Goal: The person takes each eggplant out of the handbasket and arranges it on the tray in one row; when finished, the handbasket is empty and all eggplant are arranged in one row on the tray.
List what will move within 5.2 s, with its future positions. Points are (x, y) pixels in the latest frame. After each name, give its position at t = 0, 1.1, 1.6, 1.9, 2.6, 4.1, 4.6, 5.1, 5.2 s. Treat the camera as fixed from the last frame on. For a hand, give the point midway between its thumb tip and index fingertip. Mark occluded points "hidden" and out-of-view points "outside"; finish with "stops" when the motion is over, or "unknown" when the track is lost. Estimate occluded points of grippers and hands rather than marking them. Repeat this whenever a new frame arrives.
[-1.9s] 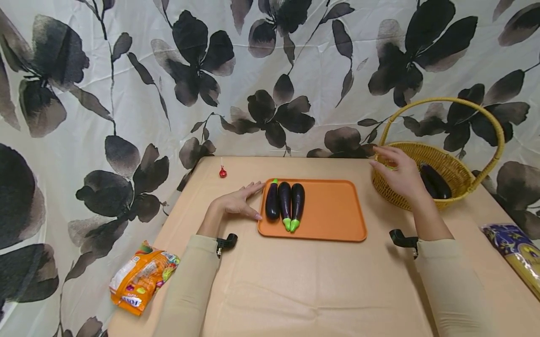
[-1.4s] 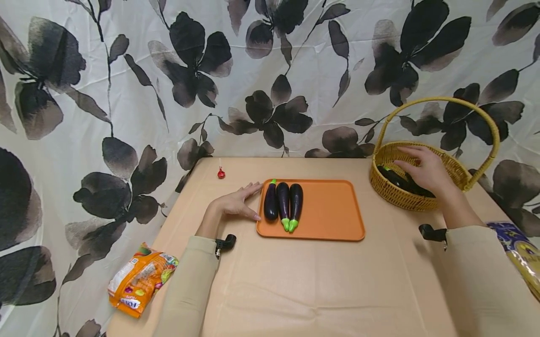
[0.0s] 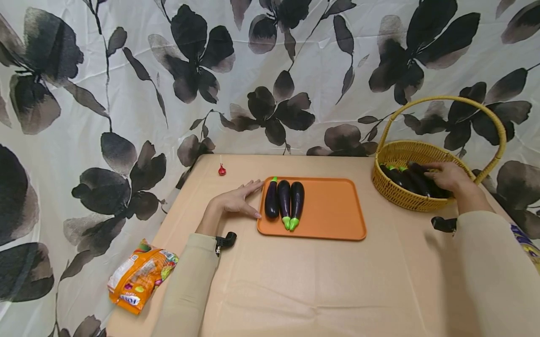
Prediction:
dark eggplant with purple stem: hidden (428, 179) (430, 172) (430, 162) (404, 156) (344, 172) (330, 184) (323, 192) (321, 194)

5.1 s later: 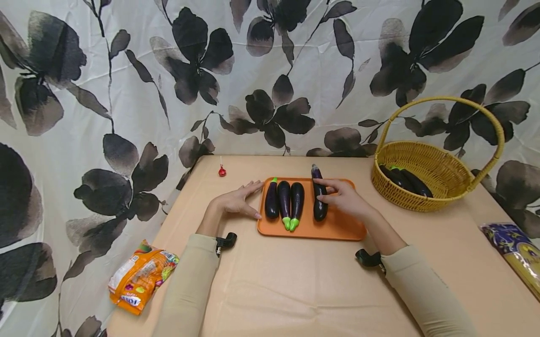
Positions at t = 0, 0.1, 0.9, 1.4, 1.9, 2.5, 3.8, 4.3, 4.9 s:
dark eggplant with purple stem: (320, 195) (318, 197) (312, 205) (311, 207) (309, 208) (312, 207) stops
right hand: (315, 188) (313, 191) (309, 198) (308, 200) (307, 202) (311, 198) (364, 162) (396, 162) (413, 168)

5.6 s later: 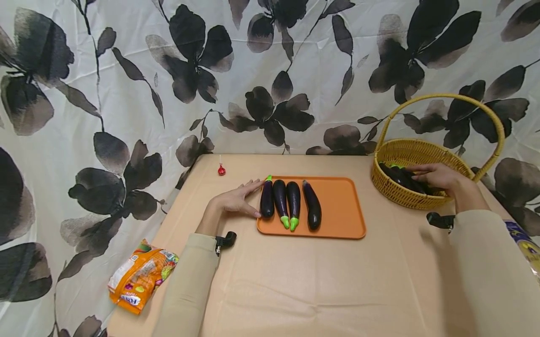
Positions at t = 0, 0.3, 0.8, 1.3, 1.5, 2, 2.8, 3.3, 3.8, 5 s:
dark eggplant with green stem: (416, 181) (417, 182) (418, 173) (412, 146) (403, 144) (377, 154) (344, 177) (334, 194) (331, 200) (330, 200)
right hand: (414, 173) (415, 174) (415, 166) (408, 139) (400, 139) (375, 152) (340, 171) (326, 188) (323, 191) (328, 186)

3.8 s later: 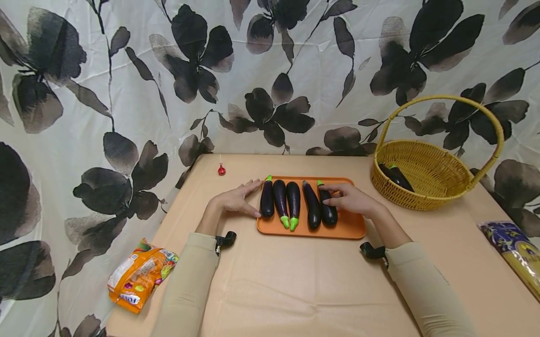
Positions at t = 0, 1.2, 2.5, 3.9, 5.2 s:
right hand: (320, 195) (326, 190) (390, 153) (403, 173) (403, 168)

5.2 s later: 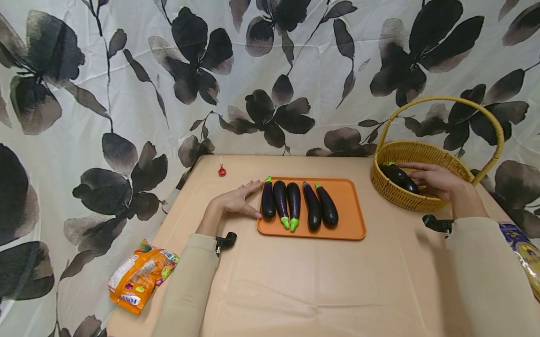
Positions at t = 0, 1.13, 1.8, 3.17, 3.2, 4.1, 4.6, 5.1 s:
dark eggplant with green stem: (402, 179) (413, 172) (401, 155) (355, 182) (354, 183) (344, 202) stops
right hand: (403, 168) (413, 159) (403, 145) (353, 176) (352, 177) (339, 196) stops

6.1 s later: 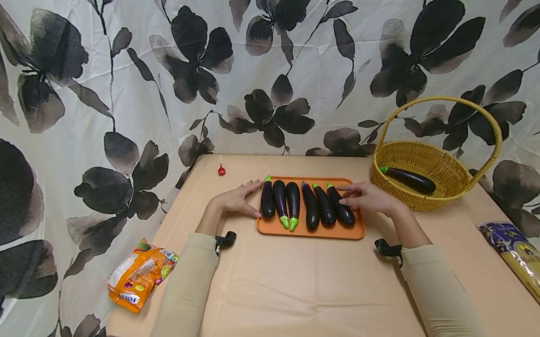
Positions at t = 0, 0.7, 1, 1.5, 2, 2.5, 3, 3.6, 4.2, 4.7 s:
dark eggplant with green stem: (410, 181) (410, 181) (410, 181) (410, 181) (410, 181) (409, 194) (411, 194) (412, 179) (399, 165) (382, 171)
right hand: (338, 196) (376, 162) (390, 159) (406, 166) (408, 177) (411, 184) (411, 185) (412, 166) (399, 154) (384, 161)

